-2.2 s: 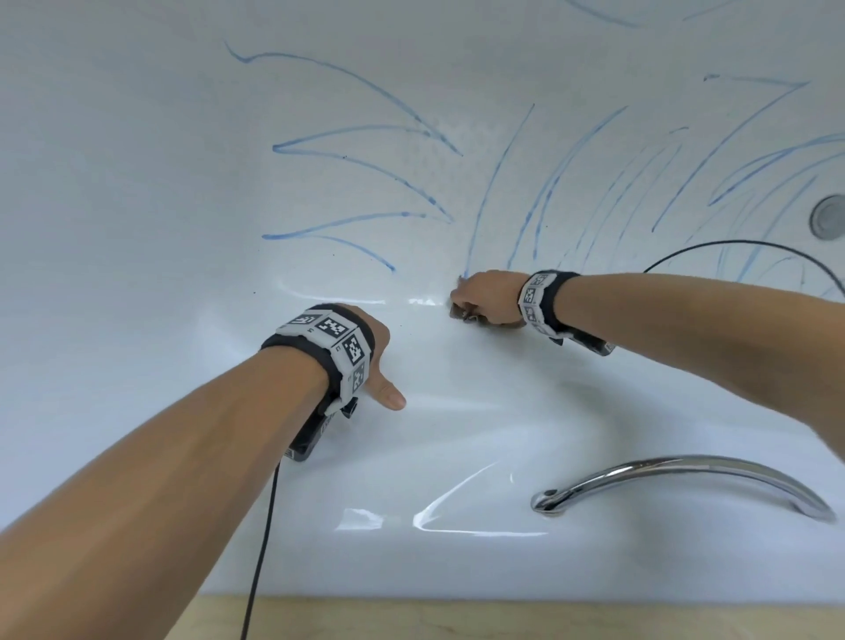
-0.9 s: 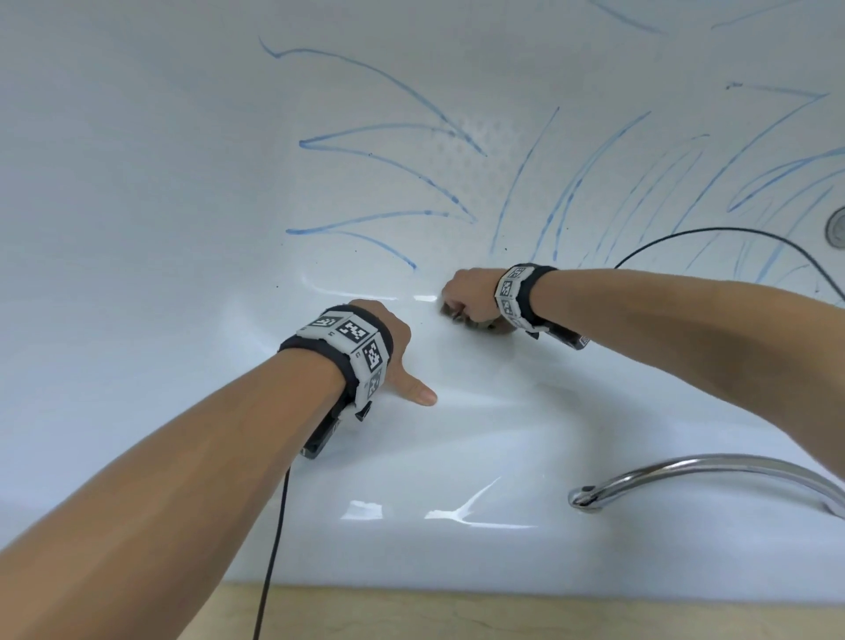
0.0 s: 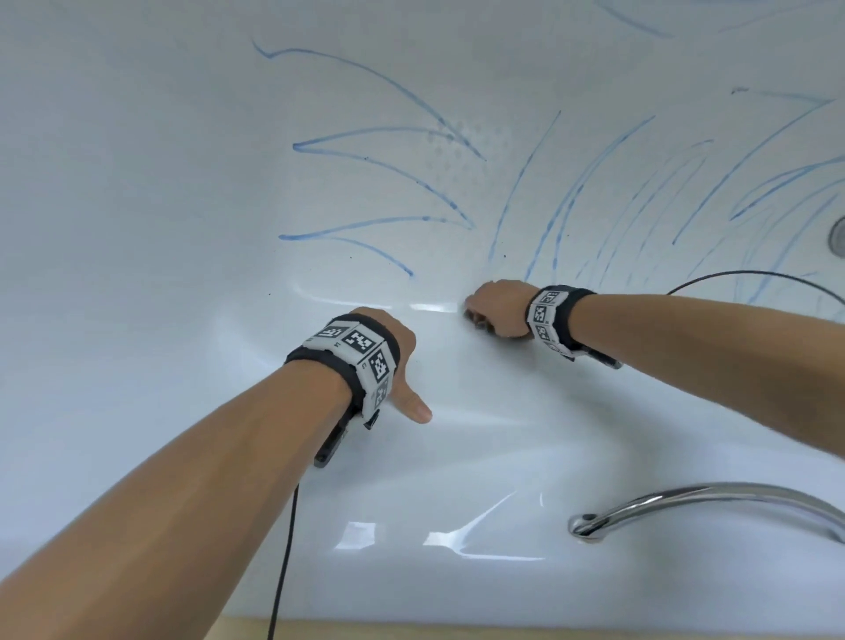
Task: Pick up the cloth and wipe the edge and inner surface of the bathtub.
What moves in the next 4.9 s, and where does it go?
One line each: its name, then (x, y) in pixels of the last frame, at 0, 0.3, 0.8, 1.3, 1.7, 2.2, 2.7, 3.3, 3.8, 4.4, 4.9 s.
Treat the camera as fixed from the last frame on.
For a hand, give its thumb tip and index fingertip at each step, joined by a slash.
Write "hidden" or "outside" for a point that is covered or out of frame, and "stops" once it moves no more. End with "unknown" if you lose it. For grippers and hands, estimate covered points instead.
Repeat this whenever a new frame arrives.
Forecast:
small grey cloth: (481, 321) (489, 222) (490, 224) (522, 174) (513, 190) (546, 127) (509, 170) (495, 245) (497, 350) (516, 297) (542, 337)
left hand: (433, 420)/(383, 371) (425, 423)/(381, 368) (430, 424)/(378, 368) (488, 404)/(477, 348) (551, 417)/(536, 383) (546, 420)/(535, 363) (445, 431)/(443, 365) (438, 423)/(445, 363) stops
right hand: (489, 320)/(479, 319) (497, 230)/(493, 220) (499, 231)/(494, 223) (531, 177)/(530, 168) (524, 194)/(512, 188) (554, 131)/(544, 124) (520, 171)/(513, 161) (504, 247)/(490, 238) (498, 337)/(497, 342) (526, 288)/(518, 284) (535, 325)/(533, 331)

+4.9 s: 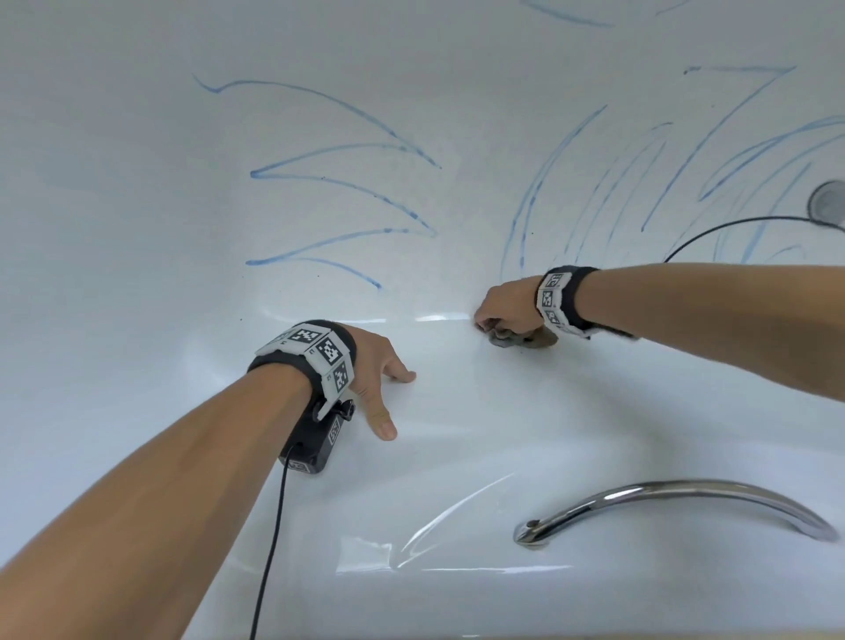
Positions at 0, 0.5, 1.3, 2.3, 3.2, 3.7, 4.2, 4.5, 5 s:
small grey cloth: (512, 338) (496, 332) (482, 356) (443, 271) (558, 351) (536, 361) (561, 262) (540, 325) (516, 297)
left hand: (391, 438)/(413, 375) (393, 437)/(413, 373) (396, 438)/(414, 374) (393, 438)/(416, 374) (390, 443)/(415, 384) (398, 434)/(420, 378) (496, 341)/(489, 306) (465, 330)/(476, 295) (462, 319)/(475, 284)
right hand: (505, 327)/(503, 332) (504, 318)/(494, 325) (489, 344)/(482, 350) (443, 262)/(433, 257) (539, 345)/(541, 343) (532, 353)/(535, 354) (571, 258)/(555, 258) (544, 322)/(532, 320) (526, 296)/(511, 295)

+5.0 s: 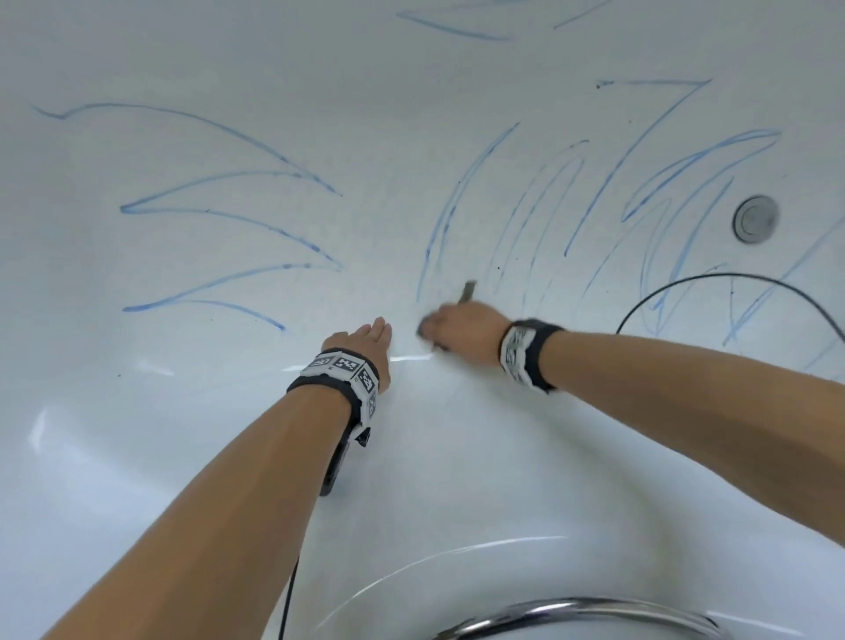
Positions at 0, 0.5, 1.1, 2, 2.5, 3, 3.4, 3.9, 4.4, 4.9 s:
small grey cloth: (433, 333) (435, 254) (444, 188) (421, 187) (439, 205) (404, 317) (406, 268) (376, 442) (428, 419) (466, 415)
left hand: (367, 366)/(385, 322) (362, 357)/(387, 321) (354, 363)/(388, 322) (356, 366)/(387, 325) (355, 366)/(386, 325) (360, 363)/(389, 329) (351, 391)/(372, 348) (298, 441)/(302, 424) (290, 425)/(292, 425) (291, 426)/(301, 438)
right hand: (442, 333)/(429, 330) (451, 262)/(439, 257) (447, 193)/(447, 194) (434, 169)/(437, 162) (455, 249)/(447, 203) (439, 326)/(418, 327) (421, 290)/(415, 291) (376, 444)/(360, 442) (424, 423)/(413, 417) (462, 422)/(446, 420)

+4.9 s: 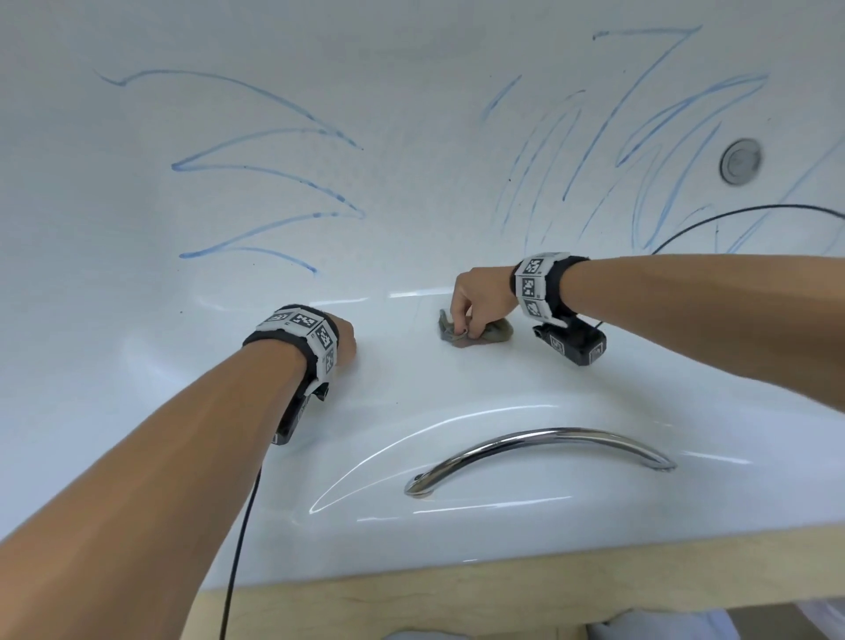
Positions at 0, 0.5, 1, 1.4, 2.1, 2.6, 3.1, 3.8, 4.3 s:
small grey cloth: (475, 331) (438, 340) (428, 300) (416, 297) (413, 322) (376, 174) (328, 265) (320, 181) (297, 256)
left hand: (329, 347)/(337, 358) (356, 341)/(351, 341) (362, 342)/(349, 347) (360, 326)/(360, 325) (350, 330)/(333, 334) (315, 337)/(317, 334) (313, 332)/(305, 337) (317, 327)/(302, 330) (316, 327)/(301, 327)
right hand: (472, 337)/(459, 336) (427, 343)/(424, 338) (437, 296)/(429, 300) (430, 294)/(425, 294) (416, 311)/(413, 315) (381, 178)/(384, 155) (344, 273)/(339, 265) (332, 195)/(323, 180) (310, 267)/(308, 266)

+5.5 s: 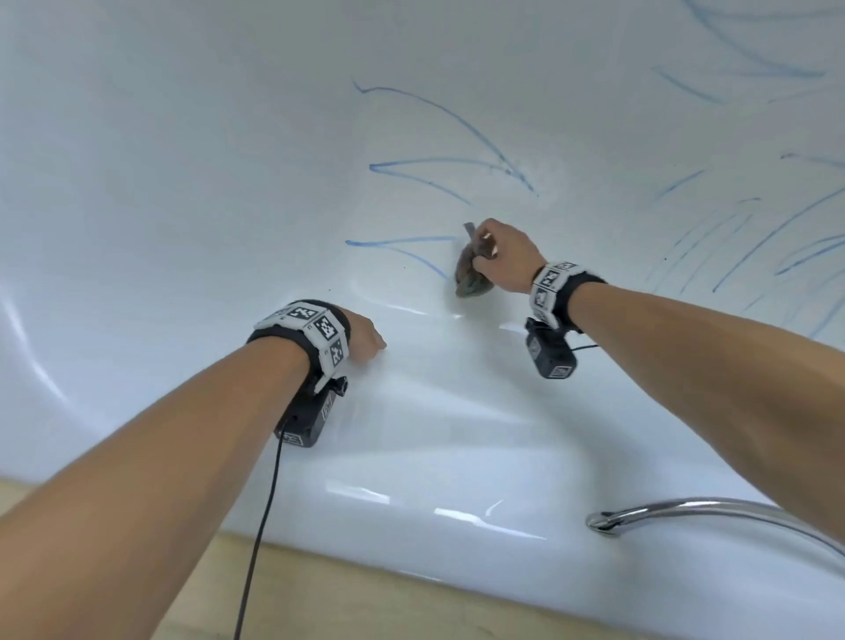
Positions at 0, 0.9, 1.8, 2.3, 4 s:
small grey cloth: (471, 269) (432, 305) (405, 285) (380, 294) (343, 298)
left hand: (360, 350)/(375, 340) (313, 371)/(341, 324) (322, 358)/(314, 259) (321, 360)/(315, 259) (319, 351)/(299, 259)
right hand: (478, 262)/(478, 249) (469, 321)/(430, 307) (438, 285)/(408, 288) (402, 321)/(382, 317) (353, 313)/(342, 308)

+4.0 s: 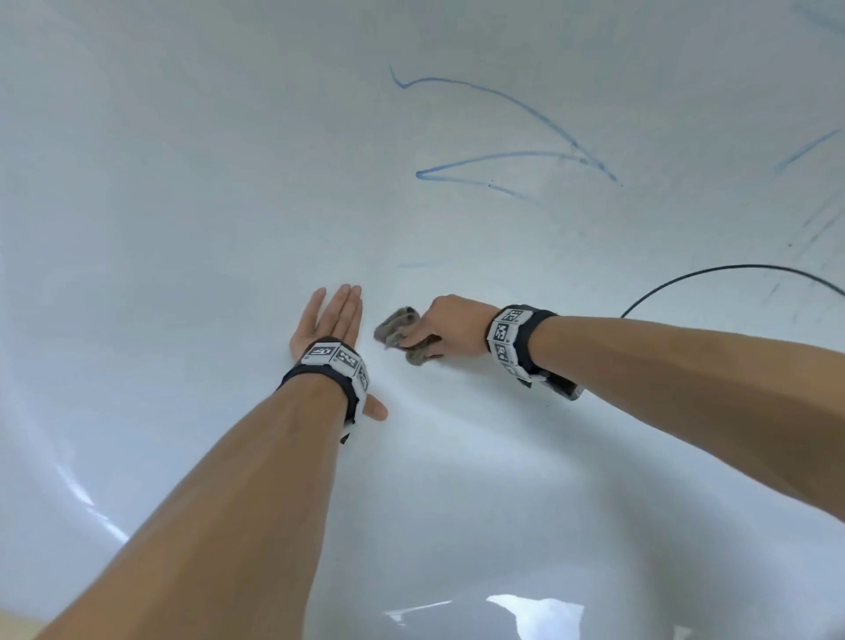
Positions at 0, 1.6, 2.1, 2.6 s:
small grey cloth: (403, 333) (400, 283) (396, 314) (389, 305)
right hand: (417, 350)/(402, 344) (412, 272)/(408, 269) (402, 308)/(400, 311) (391, 297)/(392, 297)

